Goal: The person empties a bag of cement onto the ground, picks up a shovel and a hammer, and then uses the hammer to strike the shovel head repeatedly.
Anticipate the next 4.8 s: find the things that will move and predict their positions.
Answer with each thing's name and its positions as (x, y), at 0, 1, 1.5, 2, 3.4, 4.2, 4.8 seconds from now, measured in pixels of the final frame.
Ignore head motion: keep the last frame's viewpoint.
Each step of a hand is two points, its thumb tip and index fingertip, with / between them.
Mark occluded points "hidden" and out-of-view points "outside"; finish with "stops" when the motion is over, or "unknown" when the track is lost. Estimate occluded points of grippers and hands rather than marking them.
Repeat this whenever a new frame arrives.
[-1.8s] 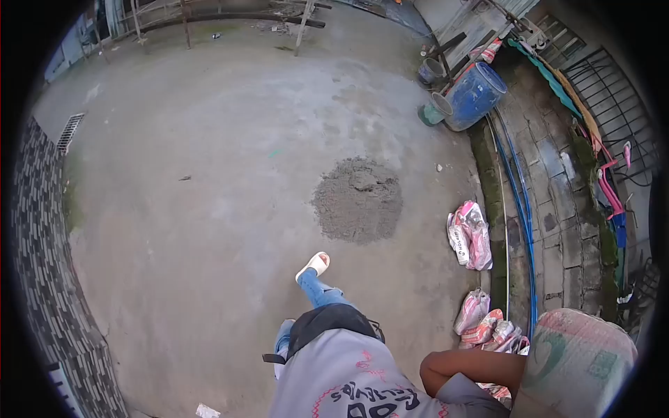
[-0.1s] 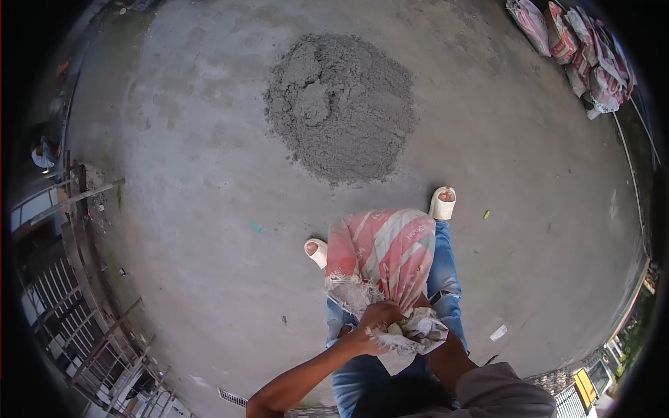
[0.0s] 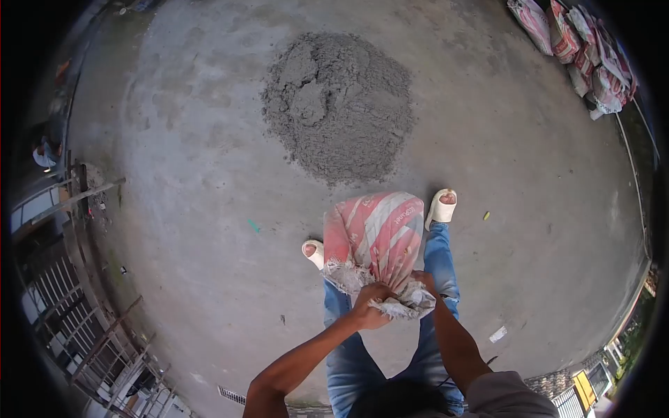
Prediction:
red and white striped cement bag: (374, 248) (351, 215) (365, 207) (375, 206) (338, 210) (320, 208) (329, 199)
left hand: (391, 307)/(392, 299) (346, 232)/(344, 241) (352, 208)/(353, 214) (367, 205)/(365, 206) (310, 249)/(310, 243) (293, 238)/(293, 231) (293, 217)/(293, 207)
right hand: (414, 270)/(416, 269) (375, 234)/(381, 236) (403, 196)/(400, 194) (431, 190)/(431, 188) (394, 215)/(414, 219) (392, 220)/(392, 222) (396, 209)/(401, 207)

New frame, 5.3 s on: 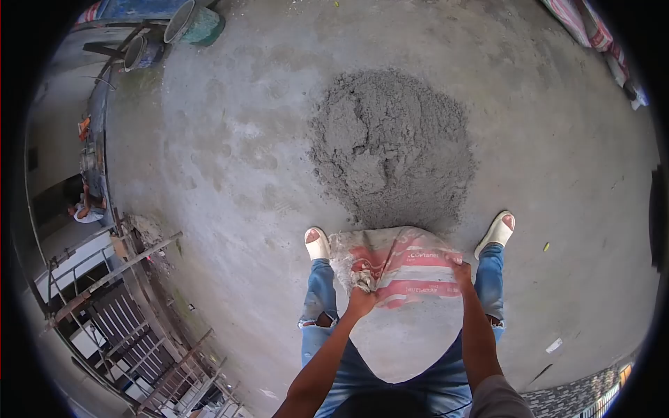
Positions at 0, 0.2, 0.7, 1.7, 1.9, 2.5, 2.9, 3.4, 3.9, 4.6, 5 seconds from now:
red and white striped cement bag: (397, 266) (391, 266) (378, 271) (387, 314) (393, 315) (440, 319) (451, 321) (430, 329) (414, 321) (409, 331) (419, 338)
left hand: (378, 294)/(377, 289) (374, 300)/(374, 293) (341, 284)/(338, 274) (354, 262)/(351, 258) (367, 264)/(362, 258) (423, 256)/(414, 254) (439, 269)/(432, 260) (399, 280)/(394, 267) (388, 264)/(382, 260) (398, 263)/(388, 253) (434, 258)/(419, 242)
right hand: (447, 258)/(450, 265) (439, 274)/(439, 277) (431, 327)/(436, 313) (445, 358)/(453, 334) (444, 362)/(453, 339) (477, 372)/(484, 350) (486, 382)/(495, 358) (476, 371)/(484, 350) (465, 375)/(474, 347) (468, 384)/(475, 350) (472, 396)/(482, 357)

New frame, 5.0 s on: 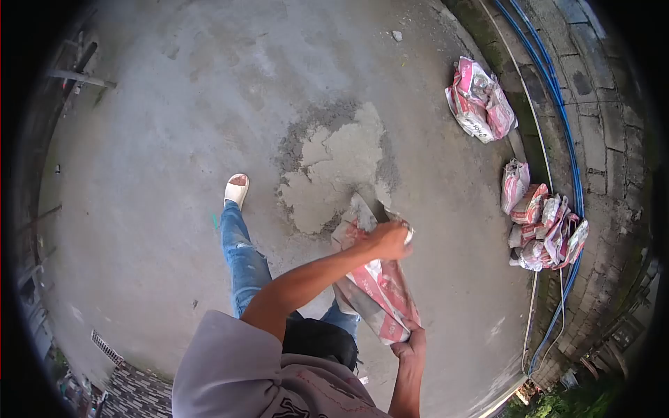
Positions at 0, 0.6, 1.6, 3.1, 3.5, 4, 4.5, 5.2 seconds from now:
red and white striped cement bag: (376, 280) (388, 273) (371, 257) (376, 290) (379, 274) (376, 263) (372, 261) (377, 257)
left hand: (412, 240)/(403, 231) (417, 231)/(405, 227) (408, 218)/(391, 212) (407, 249)/(389, 247) (419, 220)/(401, 217) (413, 210)/(397, 205) (414, 208)/(396, 202) (417, 213)/(401, 213)
right hand: (405, 317)/(403, 302) (414, 314)/(411, 301) (408, 308)/(406, 291) (406, 329)/(407, 313) (411, 319)/(412, 300) (412, 305)/(410, 285) (412, 295)/(410, 273) (418, 291)/(416, 269)

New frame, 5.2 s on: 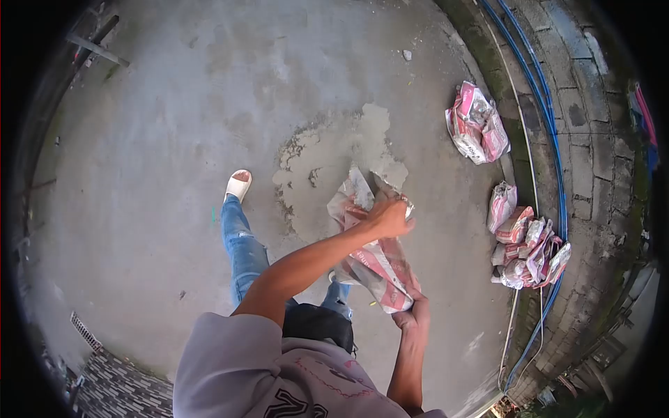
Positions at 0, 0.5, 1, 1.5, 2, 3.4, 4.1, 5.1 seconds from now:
red and white striped cement bag: (373, 254) (376, 254) (383, 257) (383, 267) (378, 276) (373, 284) (376, 281) (377, 277)
left hand: (411, 218)/(397, 217) (405, 218)/(391, 210) (406, 216)/(390, 214) (394, 226)/(379, 225) (390, 231)/(374, 232) (391, 231)/(379, 226) (382, 222)/(370, 220) (399, 238)/(388, 228)
right hand: (408, 285)/(406, 267) (414, 280)/(410, 262) (416, 291)/(413, 274) (415, 295)/(413, 279) (407, 312)/(406, 296) (409, 313)/(406, 298) (417, 313)/(412, 297) (415, 311)/(410, 296)

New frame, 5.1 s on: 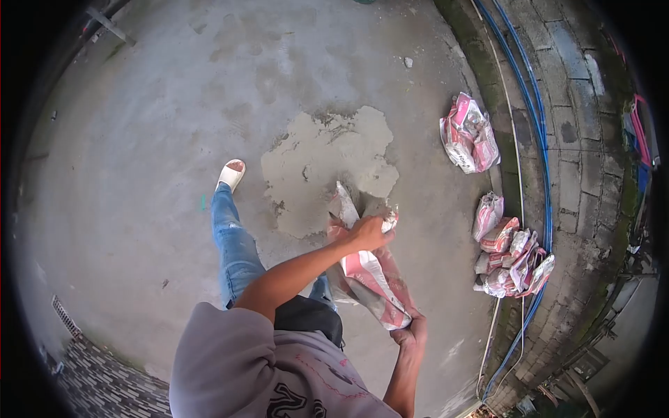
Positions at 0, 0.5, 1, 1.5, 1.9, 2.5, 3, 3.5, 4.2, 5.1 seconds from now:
red and white striped cement bag: (368, 272) (370, 271) (385, 261) (392, 259) (386, 255) (382, 264) (381, 264) (386, 273) (363, 214) (220, 5)
left hand: (392, 234)/(381, 225) (397, 223)/(383, 216) (408, 210)/(396, 202) (414, 206)/(398, 203) (408, 200)/(395, 197) (405, 220)/(393, 215) (400, 213)/(386, 207) (414, 242)/(400, 234) (351, 241)/(344, 238) (202, 17)/(203, 15)
right hand: (405, 307)/(400, 292) (410, 304)/(405, 289) (424, 295)/(417, 280) (434, 294)/(427, 280) (433, 297)/(426, 285) (427, 302)/(421, 288) (422, 306)/(416, 291) (415, 309)/(408, 296) (367, 186)/(368, 205) (271, 47)/(264, 54)

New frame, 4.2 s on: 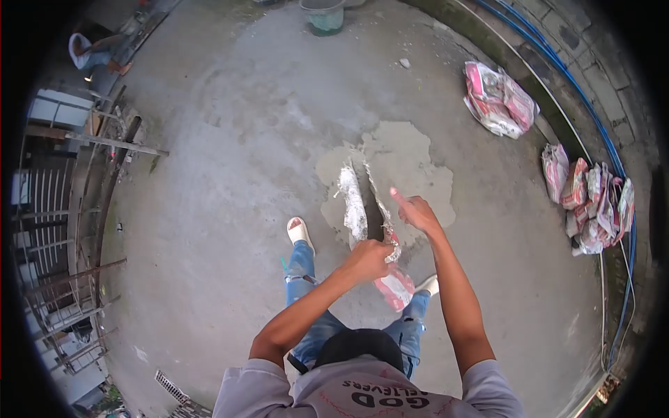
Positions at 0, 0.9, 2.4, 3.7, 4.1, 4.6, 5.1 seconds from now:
red and white striped cement bag: (374, 232) (210, 117) (266, 30) (258, 36) stops
left hand: (391, 260)/(383, 258) (196, 127)/(196, 125) (243, 42)/(246, 42) outside (227, 60)/(227, 71) (258, 9)/(259, 16) (268, 63)/(272, 67)
right hand: (394, 202)/(406, 218) (266, 121)/(264, 129) (270, 61)/(271, 66) (303, 0)/(295, 16) outside outside outside

